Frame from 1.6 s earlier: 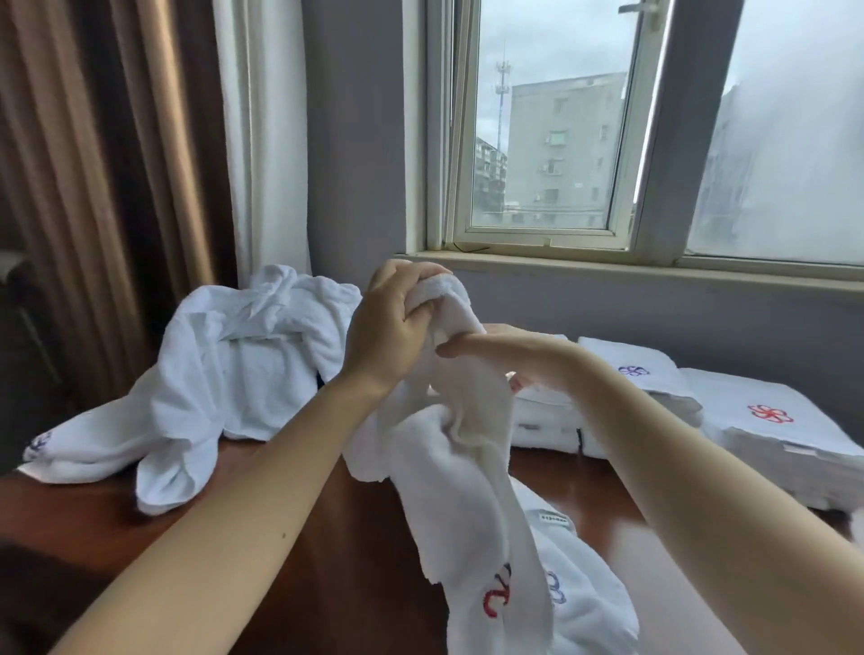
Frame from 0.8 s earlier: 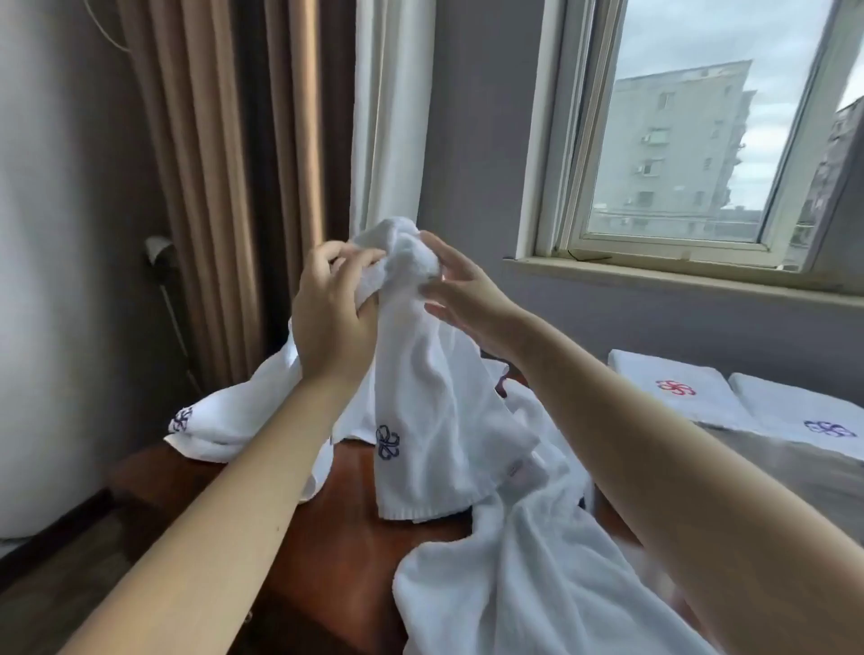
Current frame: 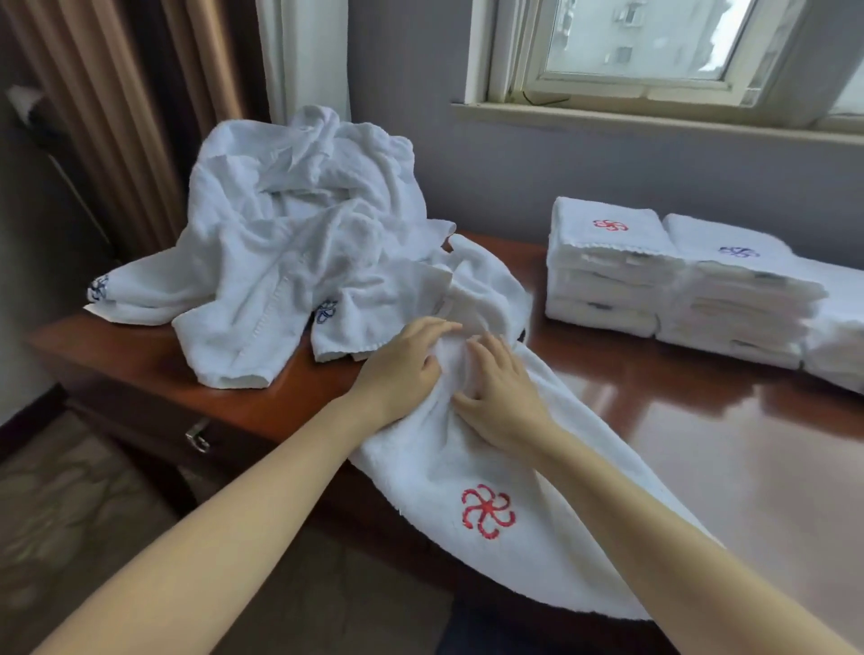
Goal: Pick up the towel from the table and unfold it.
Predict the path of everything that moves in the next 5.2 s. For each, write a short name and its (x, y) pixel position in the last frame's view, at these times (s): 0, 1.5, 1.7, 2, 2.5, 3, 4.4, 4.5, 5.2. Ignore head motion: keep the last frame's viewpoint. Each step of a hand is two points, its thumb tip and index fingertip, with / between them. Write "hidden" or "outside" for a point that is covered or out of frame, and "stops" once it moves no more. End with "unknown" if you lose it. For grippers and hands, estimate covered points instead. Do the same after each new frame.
white towel with red flower logo: (466, 425) (746, 425) (806, 389) outside (826, 324) (663, 452) (733, 520) (740, 511) (760, 513)
left hand: (428, 357)/(457, 321) (590, 388)/(594, 378) (644, 328)/(641, 304) (737, 200)/(753, 141) (673, 122)/(674, 41) (655, 418)/(656, 380) (728, 353)/(719, 352) (732, 327)/(724, 330) (738, 352)/(739, 350)
right hand: (453, 392)/(467, 341) (820, 461)/(834, 466) outside outside outside (714, 422)/(716, 401) outside outside outside

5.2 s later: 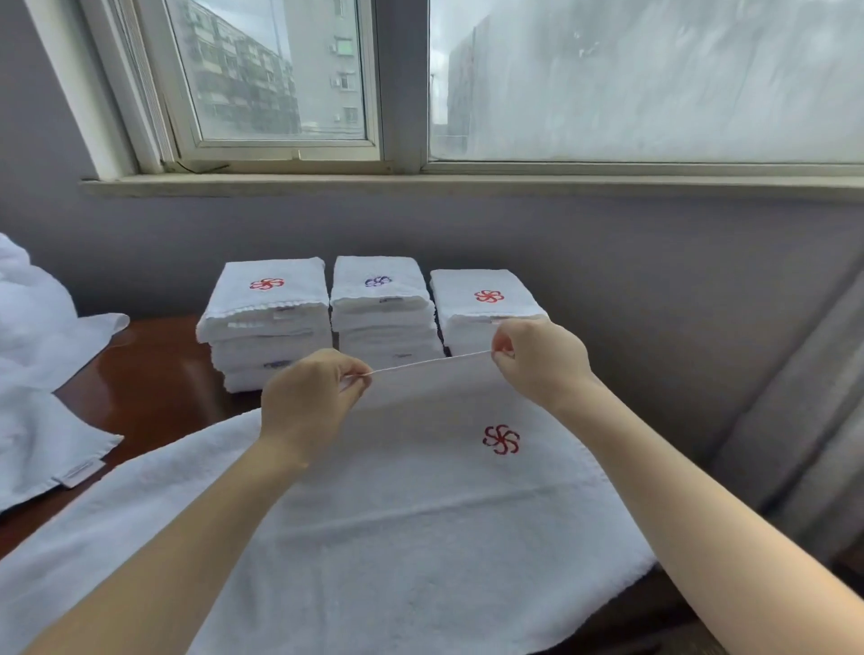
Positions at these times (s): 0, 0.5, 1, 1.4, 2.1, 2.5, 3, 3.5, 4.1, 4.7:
white towel with red flower logo: (378, 527) (356, 560) (376, 547) (418, 532) (405, 527) (391, 507) (341, 514) (318, 484) (363, 497) (354, 515)
left hand: (366, 375)/(367, 373) (368, 451)/(383, 452) (445, 439)/(442, 398) (512, 424)/(502, 387) (325, 464)/(333, 469) (98, 522)/(106, 519) (33, 488)/(141, 480) (35, 431)/(57, 444) (167, 497)/(183, 459) (140, 447)/(155, 441)
right hand: (507, 343)/(496, 347) (525, 416)/(507, 425) (473, 419)/(476, 388) (538, 408)/(536, 379) (377, 432)/(357, 405) (158, 539)/(111, 515) (160, 416)/(146, 413) (166, 317)/(159, 313) (237, 462)/(225, 450) (321, 423)/(307, 423)

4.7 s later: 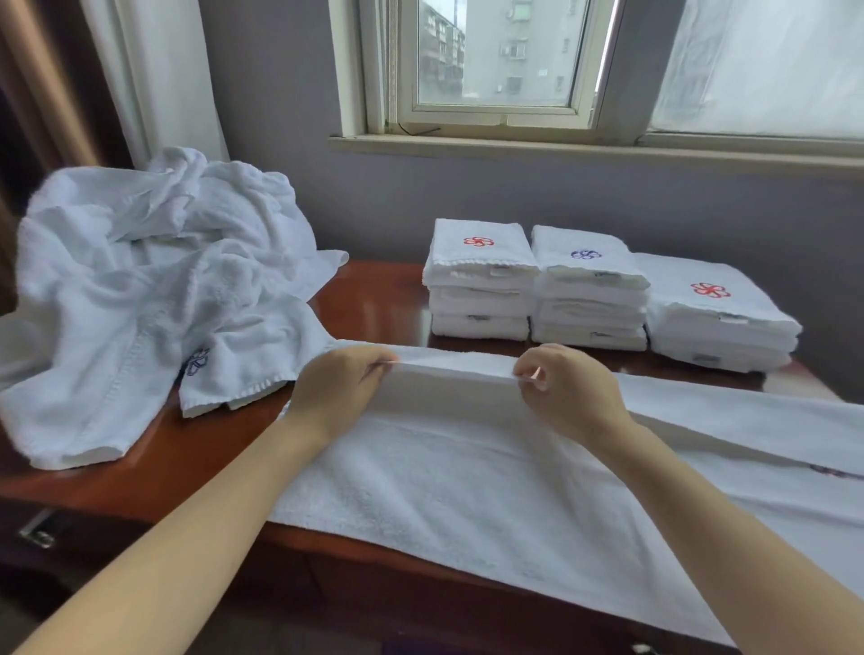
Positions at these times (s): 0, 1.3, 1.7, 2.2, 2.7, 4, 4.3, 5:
white towel with red flower logo: (553, 473) (549, 473) (548, 475) (573, 486) (585, 482) (556, 469) (566, 500) (574, 453)
left hand: (386, 360)/(395, 359) (432, 364)/(409, 335) (516, 392)/(517, 374) (665, 454)/(708, 424) (706, 440)/(699, 444) (706, 518)/(698, 456) outside/(742, 565) (705, 558)/(683, 542)
right hand: (529, 380)/(516, 376) (479, 389)/(488, 352) (568, 399)/(555, 372) (766, 476)/(749, 457) outside/(846, 445) (786, 488)/(778, 441) outside/(759, 557) outside

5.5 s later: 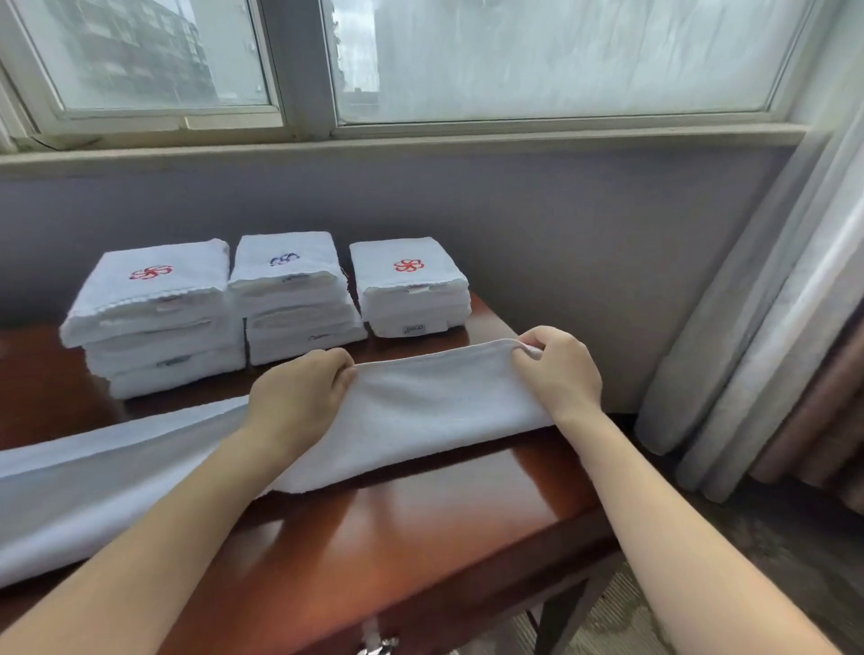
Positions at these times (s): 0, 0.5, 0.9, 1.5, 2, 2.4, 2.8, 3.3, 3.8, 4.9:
white towel with red flower logo: (290, 439) (315, 429) (322, 428) (295, 438) (287, 438) (250, 443) (221, 442) (254, 440) (300, 433) (265, 446)
left hand: (349, 360)/(348, 369) (360, 375)/(361, 373) (359, 375)/(361, 373) (290, 385)/(290, 380) (6, 470)/(11, 455) outside outside outside (136, 447)/(116, 415) outside
right hand: (525, 350)/(517, 349) (466, 368)/(454, 331) (419, 390)/(426, 355) (356, 395)/(351, 365) (130, 434)/(132, 430) (117, 434)/(109, 435) (128, 413)/(168, 422) (139, 417)/(151, 420) (168, 454)/(187, 404) (95, 489)/(108, 438)

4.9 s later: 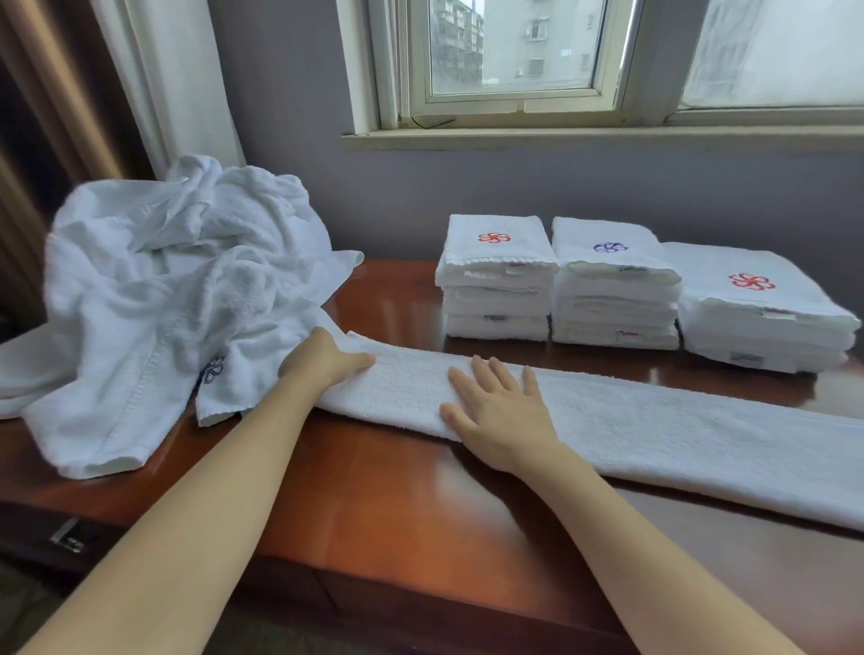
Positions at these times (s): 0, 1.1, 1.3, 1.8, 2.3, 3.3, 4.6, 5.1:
white towel with red flower logo: (587, 425) (726, 446) (723, 445) (734, 449) (734, 449) (784, 460) (571, 405) (577, 415)
left hand: (371, 356)/(327, 342) (574, 332)/(582, 327) (558, 370)/(572, 363) (613, 424)/(601, 367) (728, 434)/(723, 390) outside (497, 368)/(494, 364) (555, 362)/(566, 344)
right hand: (447, 402)/(450, 365) (629, 403)/(615, 381) (623, 407)/(628, 371) (637, 399)/(638, 364) (803, 426)/(807, 385) outside (576, 378)/(585, 344) (572, 394)/(589, 356)

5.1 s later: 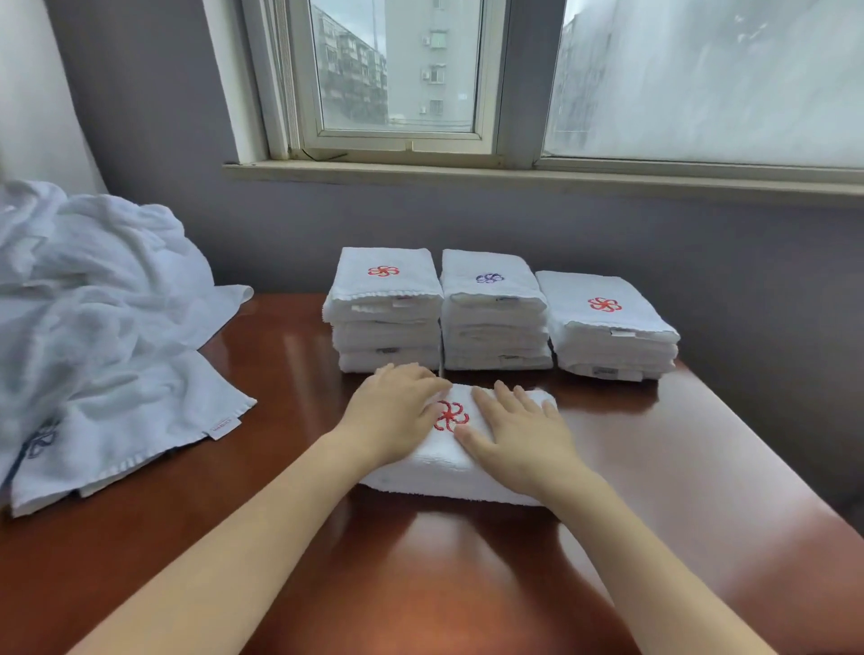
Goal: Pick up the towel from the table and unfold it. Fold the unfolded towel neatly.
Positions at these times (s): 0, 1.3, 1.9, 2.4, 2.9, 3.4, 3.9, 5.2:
white towel with red flower logo: (456, 446) (508, 526) (511, 531) (584, 416) (674, 220) (620, 258) (605, 280) (524, 270)
left hand: (440, 393)/(452, 373) (464, 493)/(462, 439) (447, 516)/(459, 433) (488, 430)/(518, 321) (591, 258)/(613, 167) (572, 278)/(574, 225) (569, 286)/(570, 280) (139, 459)/(145, 417)
right hand: (459, 422)/(475, 382) (554, 466)/(571, 413) (569, 539)/(555, 444) (638, 454)/(624, 350) (717, 263)/(711, 181) (658, 284)/(639, 237) (654, 302)/(622, 299) (208, 440)/(178, 407)

